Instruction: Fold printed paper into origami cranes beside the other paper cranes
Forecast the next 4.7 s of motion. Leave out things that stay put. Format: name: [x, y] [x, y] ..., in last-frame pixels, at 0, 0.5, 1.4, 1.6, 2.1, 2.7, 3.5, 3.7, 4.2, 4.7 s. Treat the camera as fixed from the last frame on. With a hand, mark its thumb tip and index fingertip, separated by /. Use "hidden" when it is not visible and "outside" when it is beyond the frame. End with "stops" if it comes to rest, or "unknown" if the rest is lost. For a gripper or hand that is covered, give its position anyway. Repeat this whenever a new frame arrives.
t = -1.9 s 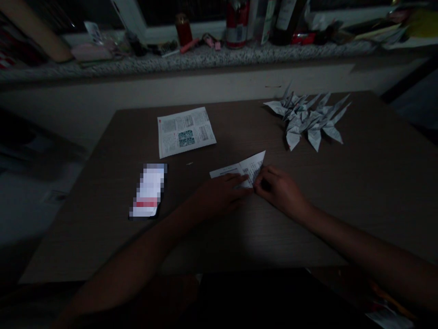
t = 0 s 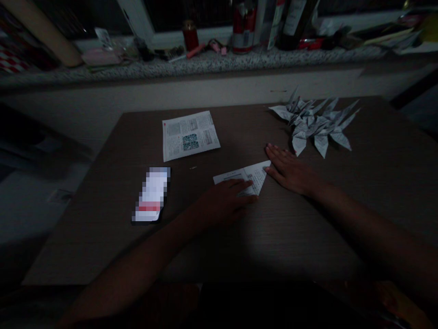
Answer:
folded triangular printed paper: [246, 177] [243, 178] [243, 180] [242, 180] [239, 177] [237, 174] [250, 173] [251, 170] [248, 165] [256, 181]
left hand: [247, 212]/[257, 200] [246, 212]/[256, 200] [245, 218]/[256, 204] [245, 217]/[255, 203] [246, 207]/[252, 192] [243, 193]/[243, 189] [242, 187]/[244, 185] [241, 180]/[241, 180] [236, 170]/[229, 169] [237, 182]/[234, 175]
right hand: [266, 171]/[264, 148] [255, 190]/[243, 170] [265, 172]/[261, 150] [266, 169]/[263, 147] [269, 187]/[258, 178] [267, 192]/[257, 182] [269, 186]/[261, 175] [272, 182]/[269, 177] [278, 168]/[275, 167] [273, 172]/[267, 169]

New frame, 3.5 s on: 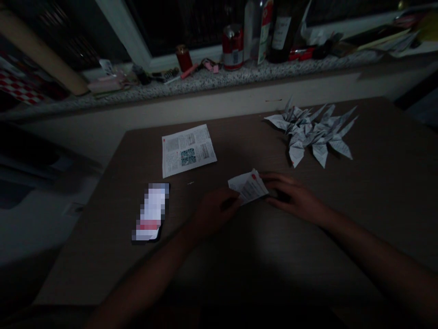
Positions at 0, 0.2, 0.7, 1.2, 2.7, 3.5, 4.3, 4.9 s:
folded triangular printed paper: [247, 187] [247, 185] [244, 181] [254, 195] [253, 194] [247, 192] [245, 191] [244, 191]
left hand: [239, 202]/[242, 200] [238, 196]/[238, 195] [231, 187]/[225, 185] [235, 196]/[232, 189] [245, 215]/[248, 201] [246, 218]/[251, 207] [244, 219]/[252, 207] [244, 223]/[253, 210]
right hand: [267, 200]/[258, 189] [269, 197]/[266, 192] [274, 184]/[271, 181] [270, 186]/[265, 182] [290, 204]/[276, 201] [258, 184]/[258, 184] [253, 181]/[255, 180] [252, 181]/[255, 179]

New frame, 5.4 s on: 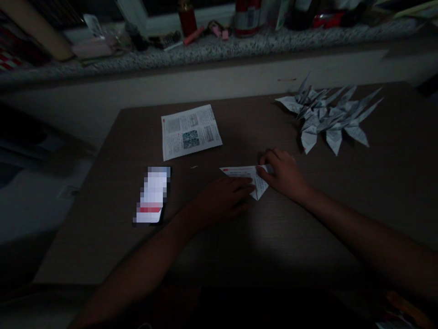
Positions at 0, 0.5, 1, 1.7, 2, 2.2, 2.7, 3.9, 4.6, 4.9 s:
left hand: [248, 207]/[255, 189] [249, 206]/[257, 193] [249, 214]/[258, 200] [245, 210]/[256, 200] [247, 213]/[259, 198] [248, 214]/[259, 199] [248, 213]/[258, 200] [250, 215]/[261, 197] stops
right hand: [259, 168]/[261, 166] [258, 168]/[261, 166] [258, 168]/[261, 165] [259, 168]/[261, 166] [258, 168]/[261, 166] [258, 168]/[261, 166] [258, 168]/[261, 166] [258, 168]/[261, 165] [259, 166]/[260, 163] [266, 181]/[267, 180]

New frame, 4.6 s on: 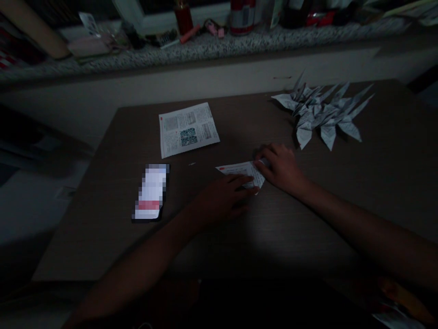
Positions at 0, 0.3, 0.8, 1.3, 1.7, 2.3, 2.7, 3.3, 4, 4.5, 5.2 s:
right hand: [256, 162]/[257, 160] [263, 176]/[264, 176] [263, 185]/[264, 186] [262, 186]/[252, 173] [262, 187]/[252, 175] [262, 186]/[261, 182] [262, 187]/[261, 183] [272, 155]/[272, 157] [263, 193]/[250, 172] [266, 185]/[258, 160] [259, 185]/[247, 164]

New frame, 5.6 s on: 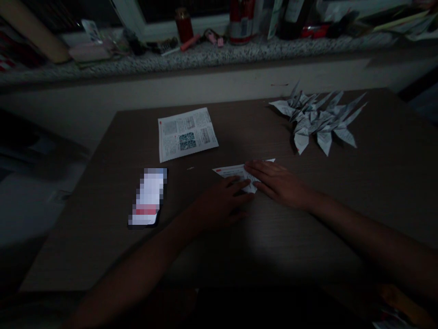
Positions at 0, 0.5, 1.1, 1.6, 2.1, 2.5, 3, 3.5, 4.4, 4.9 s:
left hand: [246, 215]/[253, 197] [244, 216]/[254, 193] [243, 213]/[254, 195] [244, 214]/[256, 195] [244, 217]/[256, 196] [243, 213]/[251, 190] [243, 212]/[253, 192] [243, 210]/[252, 188] [242, 211]/[253, 196] [242, 213]/[252, 200]
right hand: [256, 185]/[245, 167] [254, 190]/[245, 167] [255, 190]/[245, 167] [257, 185]/[245, 166] [256, 187]/[245, 166] [258, 182]/[247, 163] [258, 177]/[249, 160] [259, 174]/[252, 162] [271, 177]/[268, 179] [254, 173]/[255, 168]

